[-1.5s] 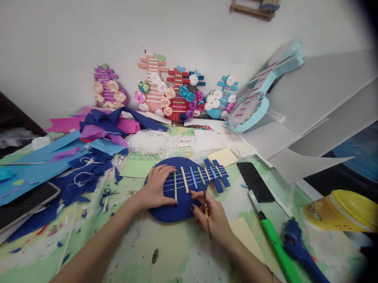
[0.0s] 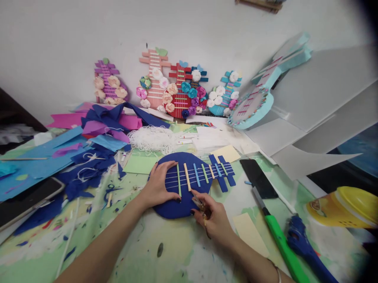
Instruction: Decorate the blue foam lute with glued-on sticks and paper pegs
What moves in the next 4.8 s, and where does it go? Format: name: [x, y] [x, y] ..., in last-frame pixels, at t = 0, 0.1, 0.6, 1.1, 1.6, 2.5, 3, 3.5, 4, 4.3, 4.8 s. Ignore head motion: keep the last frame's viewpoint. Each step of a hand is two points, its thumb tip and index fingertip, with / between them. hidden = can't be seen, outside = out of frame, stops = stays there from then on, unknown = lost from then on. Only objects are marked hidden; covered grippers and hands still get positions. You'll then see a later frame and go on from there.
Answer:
light green stick: [179, 181] [179, 180] [179, 181] [179, 181] [179, 180] [179, 180] [179, 180] [179, 181] [176, 177] [169, 185] [194, 215]
gold-handled scissors: [204, 212] [204, 211] [206, 210] [206, 210] [206, 210] [206, 211] [237, 231] [239, 231] [244, 232] stops
blue hot glue gun: [302, 243] [302, 243] [302, 243] [302, 243] [302, 243] [302, 243] [302, 243] [302, 243] [304, 242] [293, 239] [255, 230]
left hand: [181, 196]/[177, 164] [181, 196]/[177, 164] [181, 196]/[178, 166] [181, 197]/[179, 167] [181, 196]/[179, 167] [182, 195]/[179, 168] [181, 194]/[179, 167] [181, 194]/[180, 167] [177, 191]/[175, 163] [150, 205]/[176, 163] [173, 220]/[213, 193]
right hand: [193, 212]/[192, 201] [193, 211]/[193, 201] [194, 208]/[195, 200] [193, 209]/[194, 199] [194, 207]/[194, 198] [194, 208]/[196, 200] [242, 241]/[231, 223] [256, 235]/[240, 211] [307, 253]/[306, 245] unknown

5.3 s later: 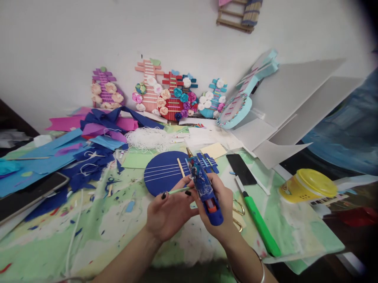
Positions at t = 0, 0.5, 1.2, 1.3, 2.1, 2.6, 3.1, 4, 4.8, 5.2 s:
light green stick: [178, 191] [176, 195] [182, 207] [181, 206] [183, 200] [181, 208] [182, 212] [172, 195] [171, 199] [169, 199]
blue hot glue gun: [204, 189] [203, 190] [210, 196] [210, 195] [213, 191] [212, 198] [210, 199] [202, 201] [201, 206] [200, 205]
left hand: [169, 190]/[194, 177] [166, 196]/[192, 175] [179, 206]/[194, 189] [181, 206]/[195, 190] [181, 203]/[182, 201] [179, 207]/[178, 211] [178, 209]/[177, 216] [167, 187]/[170, 189] [174, 195]/[169, 198] [173, 195]/[167, 196]
right hand: [196, 195]/[195, 185] [193, 199]/[192, 190] [190, 206]/[189, 197] [189, 205]/[190, 199] [187, 199]/[193, 200] [183, 204]/[188, 208] [182, 206]/[184, 208] [182, 204]/[186, 201] [182, 209]/[183, 204] [179, 212]/[180, 207]

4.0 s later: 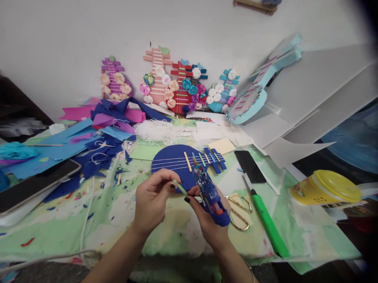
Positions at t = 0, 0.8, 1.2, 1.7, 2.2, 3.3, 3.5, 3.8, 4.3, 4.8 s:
light green stick: [181, 188] [180, 192] [177, 192] [178, 191] [179, 183] [172, 207] [172, 207] [167, 192] [170, 183] [171, 185]
blue hot glue gun: [211, 197] [211, 202] [209, 201] [207, 201] [215, 193] [221, 184] [220, 184] [226, 184] [204, 218] [205, 216]
left hand: [175, 180]/[178, 182] [183, 189]/[178, 191] [182, 188]/[176, 189] [180, 186]/[179, 185] [172, 174]/[169, 172] [147, 217]/[185, 186] unknown
right hand: [190, 198]/[194, 195] [190, 203]/[191, 198] [187, 206]/[188, 201] [188, 202]/[189, 199] [195, 198]/[197, 194] [201, 190]/[206, 189] [200, 190]/[205, 188] [205, 192]/[206, 189] [184, 230]/[193, 227] [187, 226]/[194, 223]

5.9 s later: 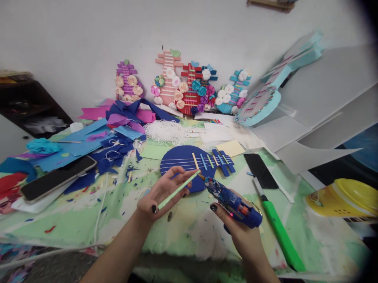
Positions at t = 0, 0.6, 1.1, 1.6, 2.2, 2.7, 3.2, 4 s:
blue hot glue gun: [232, 202] [234, 203] [234, 203] [236, 203] [230, 211] [228, 211] stops
left hand: [157, 210]/[183, 172] [159, 214]/[185, 178] [158, 216]/[184, 182] [161, 213]/[181, 188] [157, 218]/[183, 186] [168, 197]/[184, 179] [166, 206]/[185, 179] [166, 209]/[185, 178]
right hand: [215, 203]/[221, 208] [216, 205]/[222, 199] [218, 203]/[222, 202] [218, 205]/[223, 199] [214, 214]/[221, 201] [211, 215]/[215, 209] [209, 216]/[213, 213] [206, 220]/[208, 214]

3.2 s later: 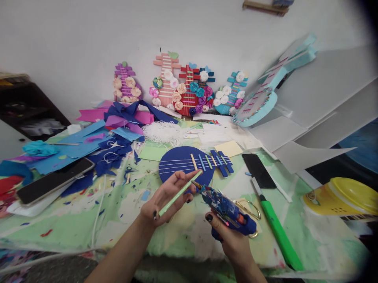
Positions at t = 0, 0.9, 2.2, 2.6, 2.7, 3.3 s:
blue hot glue gun: [226, 210] [224, 210] [215, 220] [212, 225] [213, 222] [212, 227]
right hand: [207, 216]/[211, 213] [204, 220]/[206, 214] [197, 230]/[202, 231] [195, 235]/[201, 235] [196, 232]/[202, 234] [191, 238]/[198, 235]

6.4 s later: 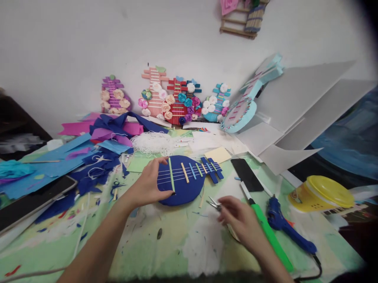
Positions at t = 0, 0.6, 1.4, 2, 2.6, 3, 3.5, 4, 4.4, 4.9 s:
blue foam lute: [183, 178] [183, 168] [185, 167] [185, 168] [185, 168] [185, 168] [185, 169] [184, 169] stops
left hand: [170, 191]/[169, 166] [176, 187]/[171, 165] [179, 188]/[177, 168] [178, 187]/[178, 165] [178, 186]/[176, 165] [178, 186]/[176, 164] [178, 186]/[178, 161] [178, 186]/[178, 161] [178, 187]/[177, 163] [178, 187]/[175, 163]
right hand: [223, 205]/[222, 204] [184, 192]/[191, 182] [186, 193]/[194, 180] stops

